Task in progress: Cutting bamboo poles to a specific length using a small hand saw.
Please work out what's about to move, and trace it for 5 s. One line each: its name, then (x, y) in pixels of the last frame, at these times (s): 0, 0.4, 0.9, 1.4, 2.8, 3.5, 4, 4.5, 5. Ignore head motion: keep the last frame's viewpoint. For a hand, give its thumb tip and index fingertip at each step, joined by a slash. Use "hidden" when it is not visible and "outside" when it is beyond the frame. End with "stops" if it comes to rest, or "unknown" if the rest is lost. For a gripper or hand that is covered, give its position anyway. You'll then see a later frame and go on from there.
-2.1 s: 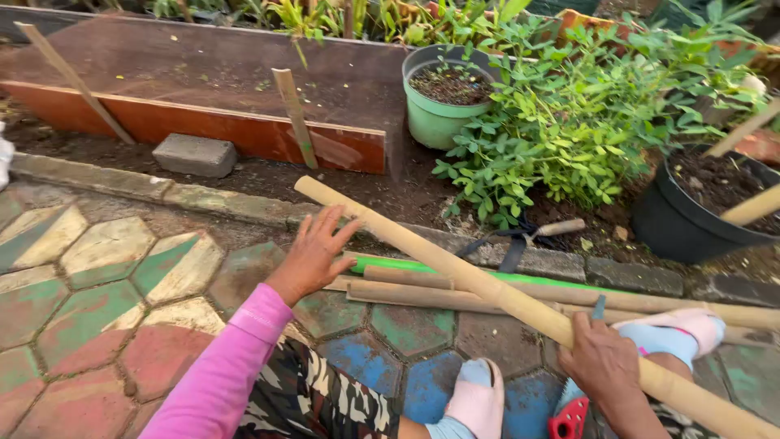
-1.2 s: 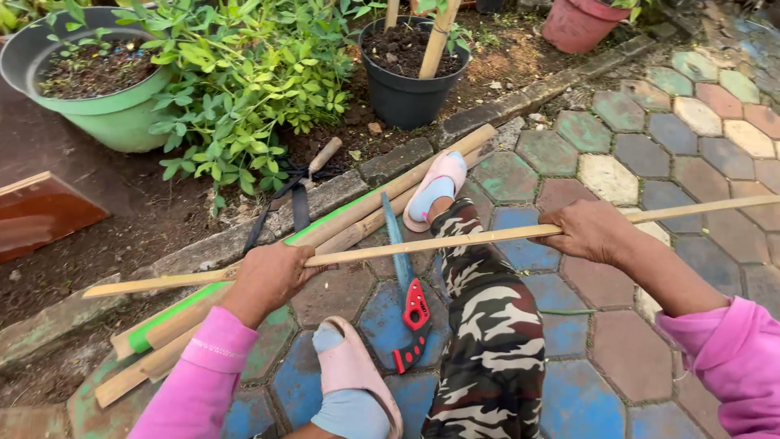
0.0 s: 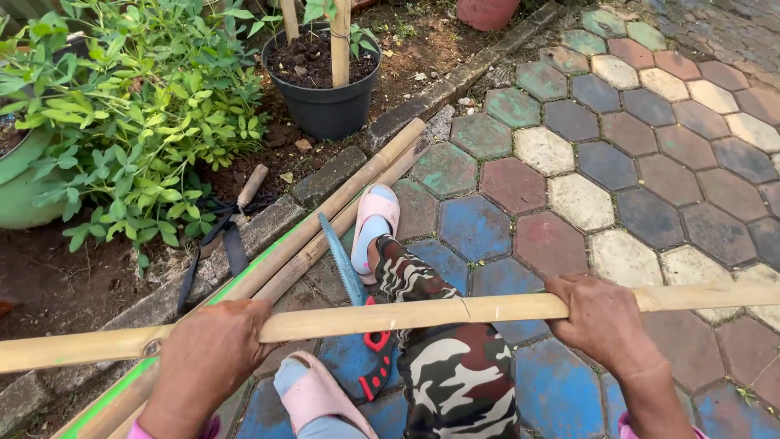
long yellow bamboo slat: (408, 315) (393, 309) (199, 285) (168, 315) (179, 310) stops
left hand: (272, 323)/(254, 324) (308, 347)/(263, 340) (131, 372)/(127, 374) (163, 358)/(126, 378) (225, 403)/(203, 391) (233, 400)/(214, 394) (232, 402)/(207, 403) (235, 404)/(209, 405) (234, 408)/(218, 403)
right hand: (556, 302)/(559, 297) (551, 284)/(551, 281) (332, 220)/(317, 191) (373, 323)/(385, 286) (258, 399)/(250, 379) (251, 403)/(251, 389) (249, 407)/(246, 390) (251, 408)/(247, 392) (265, 402)/(257, 381)

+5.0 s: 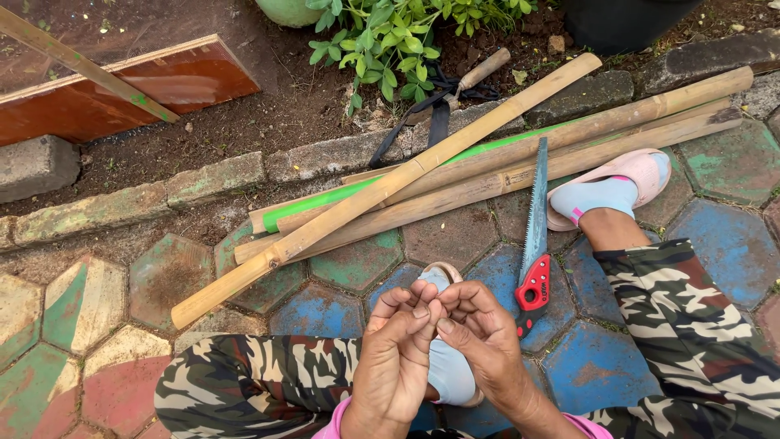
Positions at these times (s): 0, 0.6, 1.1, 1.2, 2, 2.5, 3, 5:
left hand: (418, 312)/(404, 295) (422, 310)/(414, 297) (426, 316)/(414, 299) (426, 315)/(414, 300) (428, 316)/(412, 301) (429, 317)/(412, 301) (427, 315)/(416, 296) (461, 303)/(467, 304)
right hand: (443, 326)/(444, 300) (447, 322)/(444, 298) (458, 315)/(447, 304) (456, 320)/(447, 304) (453, 326)/(446, 303) (461, 326)/(447, 303) (459, 322)/(449, 297) (503, 316)/(499, 307)

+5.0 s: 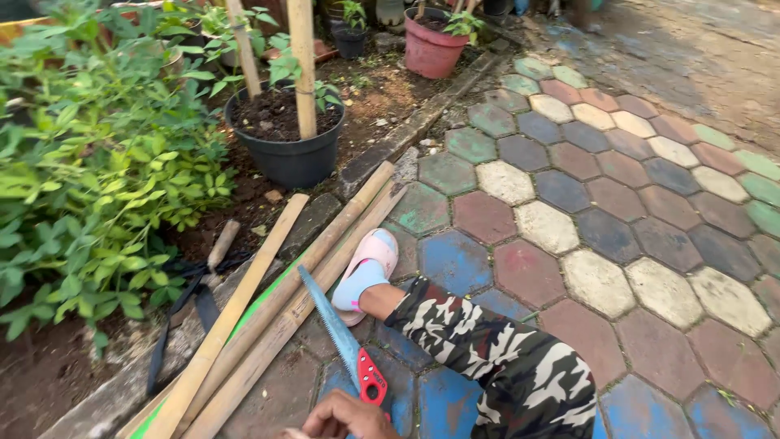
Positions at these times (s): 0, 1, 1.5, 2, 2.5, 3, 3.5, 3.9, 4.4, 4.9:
long yellow bamboo slat: (229, 320) (229, 320) (229, 320) (229, 320) (229, 320) (156, 414) (163, 407) stops
red-handled hand saw: (350, 350) (350, 350) (350, 350) (350, 350) (339, 335) (333, 342) (293, 322) (229, 370) (248, 369) (260, 375)
left hand: (299, 434)/(304, 430) (289, 423)/(278, 413) (286, 421)/(276, 411) (310, 438)/(277, 414) (283, 417)/(257, 413) (167, 402)/(132, 404) (182, 407)/(142, 399) (180, 404)/(140, 393) (185, 396)/(150, 386) (186, 397)/(151, 386)
right hand: (322, 416)/(316, 411) (330, 394)/(319, 387) (326, 395)/(312, 388) (375, 389)/(380, 354) (374, 384)/(381, 339) (378, 380)/(385, 344) (356, 368)/(349, 340) (306, 389)/(307, 373) (319, 397)/(324, 375) (333, 399)/(339, 388)

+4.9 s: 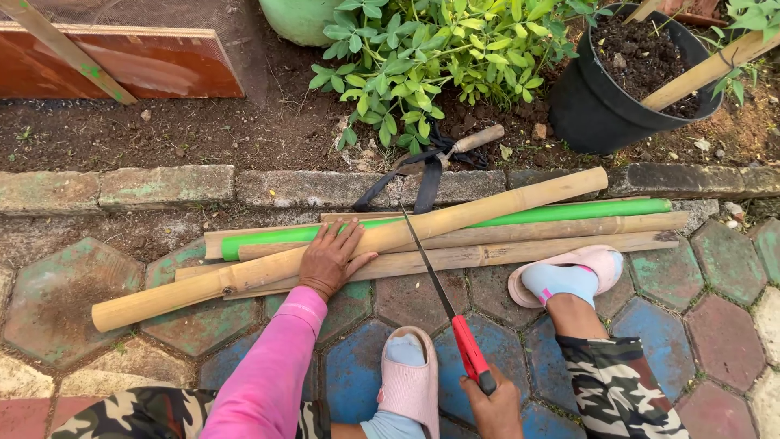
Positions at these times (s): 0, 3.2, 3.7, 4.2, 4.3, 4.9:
long yellow bamboo slat: (357, 245) hidden hidden (409, 220) (372, 247) (313, 264)
red-handled hand saw: (453, 313) hidden hidden (601, 404) (599, 407) (487, 406)

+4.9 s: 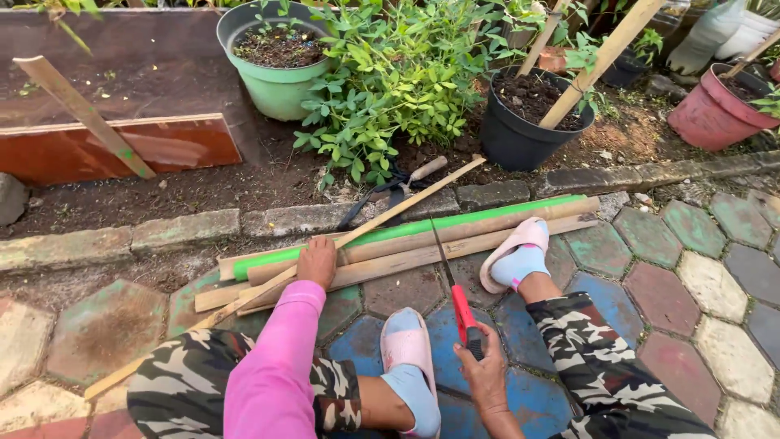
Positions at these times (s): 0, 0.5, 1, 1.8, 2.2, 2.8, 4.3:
long yellow bamboo slat: (305, 265) (327, 264) (347, 271) (336, 257) stops
red-handled hand saw: (455, 288) (429, 281) (431, 281) (422, 297) (422, 296) (429, 306) (422, 299)
left hand: (331, 253)/(329, 248) (345, 261)/(341, 253) (362, 267)/(369, 256) (376, 251)/(360, 230) (366, 247)/(342, 236) stops
right hand: (456, 345)/(474, 325) (442, 336)/(451, 326) (447, 335)/(457, 322) (435, 344)/(443, 345) (438, 343)/(446, 344) (444, 348)/(450, 344) (435, 342)/(441, 341)

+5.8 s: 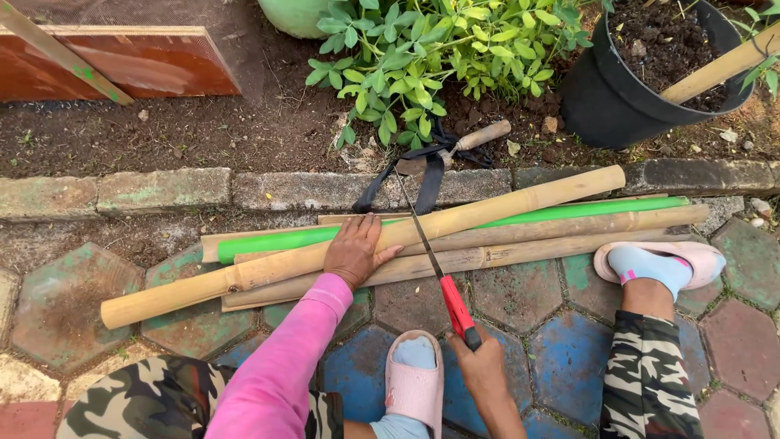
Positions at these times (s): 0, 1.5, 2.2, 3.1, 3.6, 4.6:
red-handled hand saw: (441, 273) (437, 260) (438, 267) (431, 255) (433, 256) (437, 266)
right hand: (447, 331)/(455, 330) (447, 322)/(456, 323) (447, 327)/(456, 321) (441, 318)/(452, 318) (445, 319)/(453, 314) (445, 325)/(454, 324)

